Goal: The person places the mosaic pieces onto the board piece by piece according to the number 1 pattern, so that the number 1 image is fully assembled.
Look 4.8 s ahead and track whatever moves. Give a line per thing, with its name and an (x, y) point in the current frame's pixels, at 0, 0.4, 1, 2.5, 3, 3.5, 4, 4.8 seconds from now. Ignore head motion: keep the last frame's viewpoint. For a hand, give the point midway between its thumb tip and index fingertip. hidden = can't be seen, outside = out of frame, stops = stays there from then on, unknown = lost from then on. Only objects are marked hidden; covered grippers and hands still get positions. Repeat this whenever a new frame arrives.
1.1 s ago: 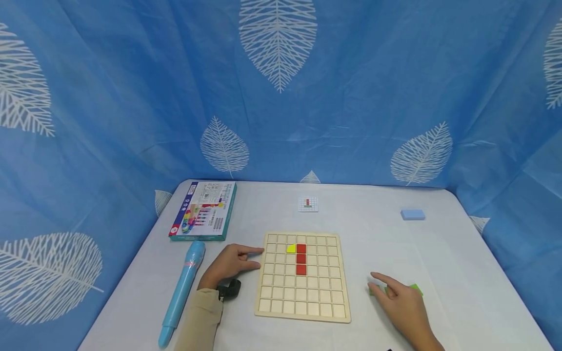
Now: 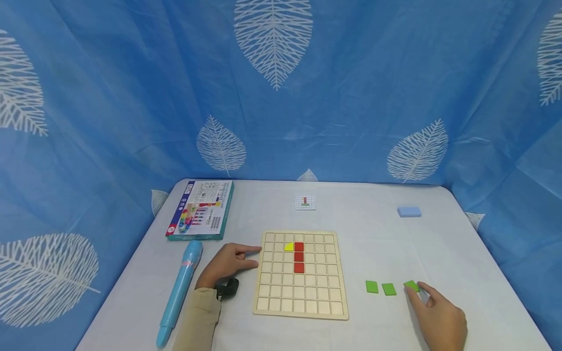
green square mosaic tile: (411, 287) (411, 288) (410, 285) (329, 265) (308, 273) (292, 278) (287, 278) (288, 277)
right hand: (420, 290) (420, 292) (419, 289) (331, 268) (308, 276) (292, 281) stops

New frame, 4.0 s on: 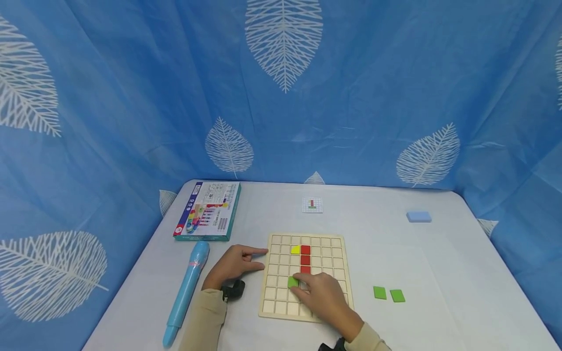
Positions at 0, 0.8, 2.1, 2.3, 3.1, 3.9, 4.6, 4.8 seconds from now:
right hand: (292, 285) (294, 283) (331, 287) (345, 288) (395, 299) (408, 304) stops

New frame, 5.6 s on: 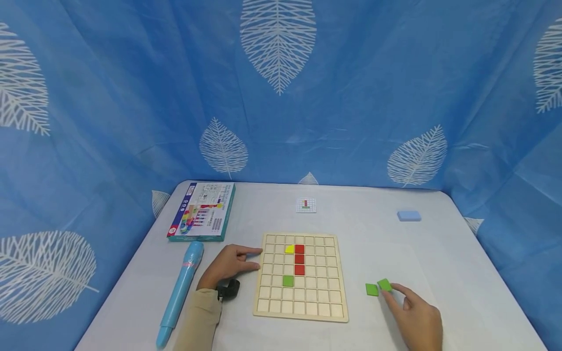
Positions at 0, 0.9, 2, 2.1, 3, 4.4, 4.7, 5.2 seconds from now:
green square mosaic tile: (385, 285) (332, 276) (303, 283) stops
right hand: (391, 290) (334, 281) (306, 286) (305, 285) (304, 282) (319, 280) (328, 280) (346, 282)

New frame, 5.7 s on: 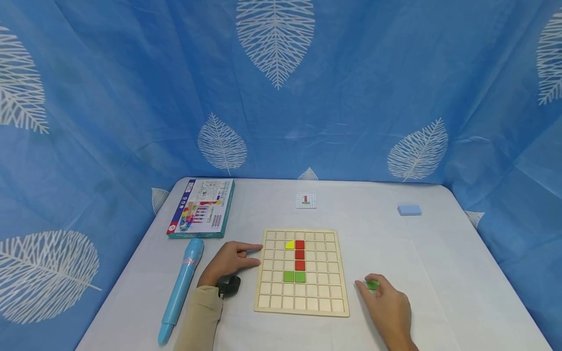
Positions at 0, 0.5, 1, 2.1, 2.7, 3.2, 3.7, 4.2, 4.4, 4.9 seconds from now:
green square mosaic tile: (372, 284) (372, 284) (372, 284) (369, 281) (358, 274) (349, 273) (334, 274) (323, 275) (319, 276) (313, 277)
right hand: (364, 284) (376, 292) (377, 291) (374, 288) (362, 279) (354, 277) (339, 278) (327, 279) (323, 278) (317, 280)

